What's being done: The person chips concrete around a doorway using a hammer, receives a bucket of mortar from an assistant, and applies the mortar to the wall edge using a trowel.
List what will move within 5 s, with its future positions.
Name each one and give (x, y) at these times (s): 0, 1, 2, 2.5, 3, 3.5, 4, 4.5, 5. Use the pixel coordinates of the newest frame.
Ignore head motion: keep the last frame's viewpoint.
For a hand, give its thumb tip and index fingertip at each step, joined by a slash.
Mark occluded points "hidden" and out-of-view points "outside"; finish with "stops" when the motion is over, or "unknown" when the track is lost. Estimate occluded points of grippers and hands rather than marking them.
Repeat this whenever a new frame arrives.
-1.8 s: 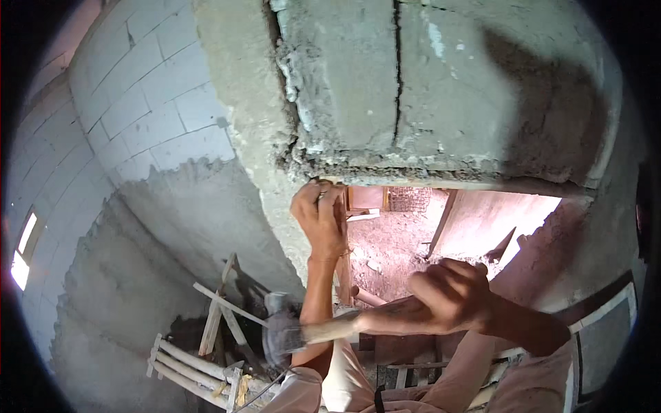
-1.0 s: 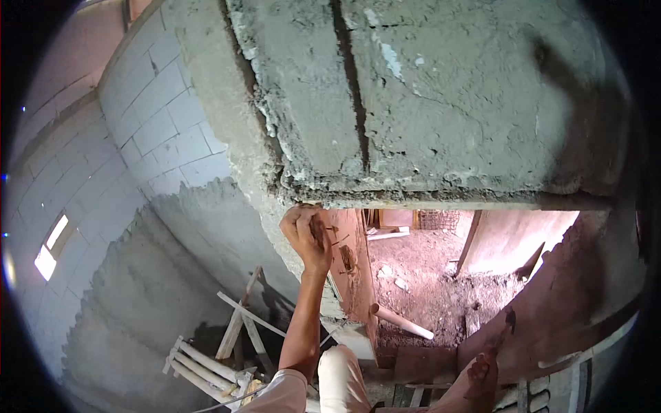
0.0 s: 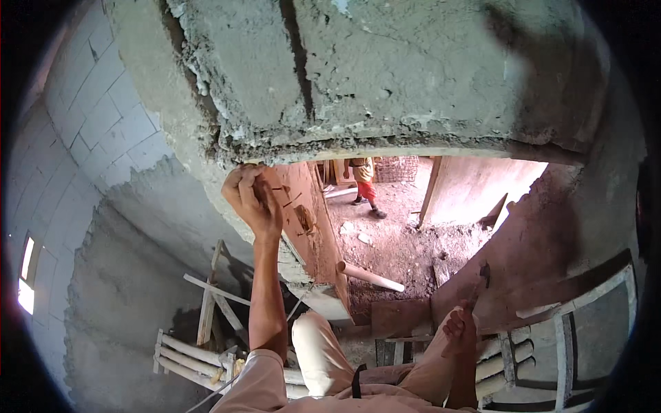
claw hammer with wooden handle: (474, 295) (374, 200) (324, 218) (485, 192) (518, 189) (512, 184) (528, 187) (487, 176) (544, 174)
left hand: (258, 174)/(258, 166) (248, 187)/(246, 168) (237, 186)/(221, 167) (257, 179)/(251, 164) (258, 174)/(253, 165) (261, 173)/(261, 167) stops
right hand: (465, 308)/(462, 301) (368, 222)/(361, 209) (335, 248)/(335, 229) (476, 208)/(480, 194) (506, 206)/(517, 193) (502, 202)/(513, 185) (508, 206)/(518, 189) (487, 206)/(496, 189) (540, 190)/(547, 182)

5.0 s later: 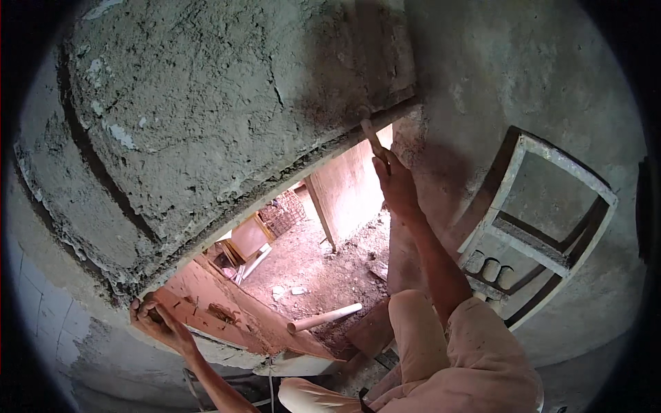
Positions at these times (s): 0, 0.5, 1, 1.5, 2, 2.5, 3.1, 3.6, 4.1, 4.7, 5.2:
claw hammer with wooden handle: (376, 145) (400, 147) (410, 147) (394, 144) (398, 178) (381, 172) (379, 178) (321, 212) (343, 253) (473, 133) (420, 126)
right hand: (379, 160)/(384, 148) (389, 155)/(392, 146) (406, 156)/(411, 142) (392, 144)/(385, 148) (397, 178)/(387, 184) (383, 179)/(371, 182) (376, 190)/(369, 190) (322, 226)/(313, 222) (361, 275)/(358, 258) (470, 156)/(483, 134) (415, 140)/(424, 120)

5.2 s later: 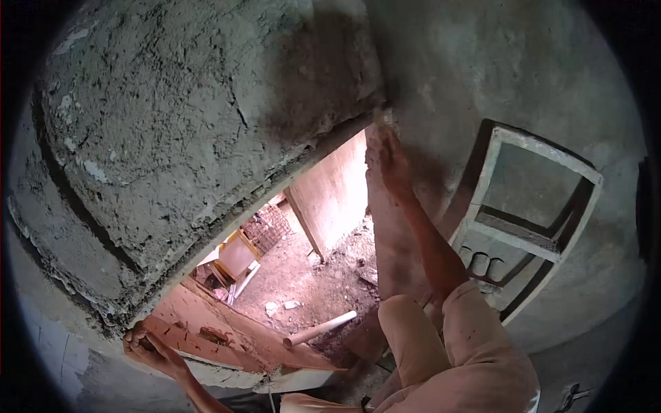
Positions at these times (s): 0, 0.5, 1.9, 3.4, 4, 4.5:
claw hammer with wooden handle: (384, 126) (368, 95) (323, 127) (368, 339) (384, 332) (386, 334)
left hand: (146, 332)/(144, 325) (143, 337)/(141, 331) (148, 329)/(145, 324) (145, 326)/(139, 323) (138, 333)/(133, 333) (136, 333)/(130, 335)
right hand: (381, 140)/(389, 119) (373, 112)/(387, 89) (333, 155)/(339, 130) (403, 313)/(394, 301) (401, 324)/(393, 318) (404, 327)/(393, 321)

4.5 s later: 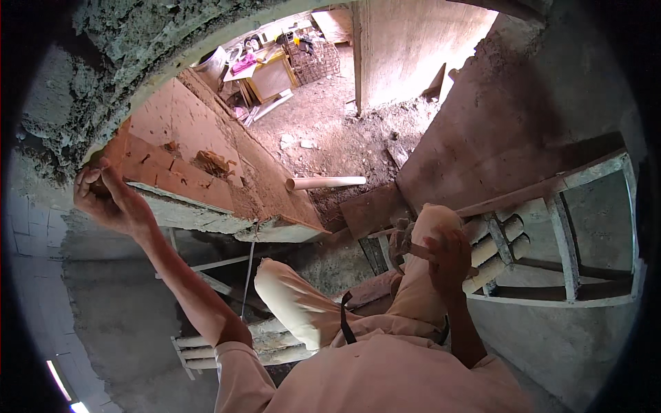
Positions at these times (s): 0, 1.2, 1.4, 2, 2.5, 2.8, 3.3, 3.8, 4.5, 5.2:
left hand: (102, 163)/(95, 167) (92, 179)/(106, 184) (96, 176)/(109, 187) (106, 157)/(114, 155) (105, 168)/(103, 170) (103, 169)/(100, 167) (103, 163)/(100, 162) (106, 167)/(99, 166) (93, 182)/(89, 183) (83, 194)/(79, 203)

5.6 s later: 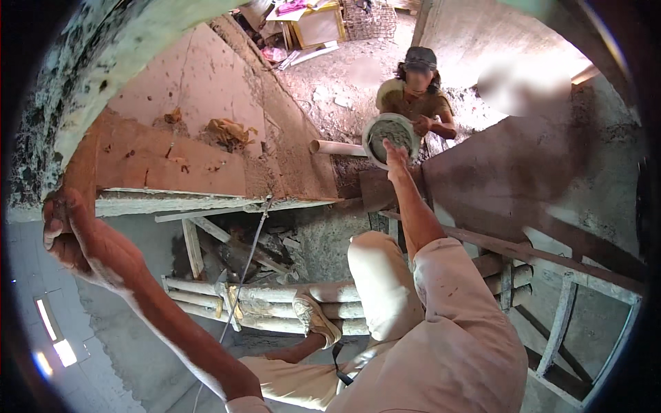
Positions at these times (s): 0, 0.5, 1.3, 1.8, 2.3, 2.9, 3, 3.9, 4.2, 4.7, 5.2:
small bucket of mortar: (390, 140) (399, 155) (451, 217) (488, 305) (468, 316) (474, 312) stops
left hand: (73, 197)/(66, 210) (75, 184)/(69, 194) (84, 151)/(87, 139) (73, 152)/(78, 150) (83, 167)/(78, 178) (83, 178)/(76, 189) (83, 177)/(76, 185) (69, 177)/(65, 180) (76, 172)/(68, 177) (83, 146)/(70, 141) (65, 167)/(56, 183)
right hand: (384, 136)/(399, 142) (414, 142)/(411, 145) (477, 207)/(483, 213) (522, 299)/(521, 309) (495, 314)/(492, 321) (357, 85)/(368, 53) (340, 71)/(354, 45) (423, 270)/(434, 231) (448, 312)/(459, 285) (436, 339)/(452, 325) (350, 315)/(367, 290)

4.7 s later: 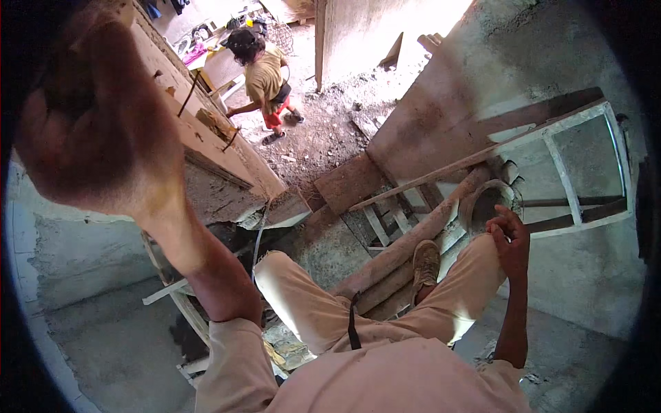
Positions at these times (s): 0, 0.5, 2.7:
right hand: (494, 225)/(496, 205) (432, 226)/(432, 187) (270, 35)/outside

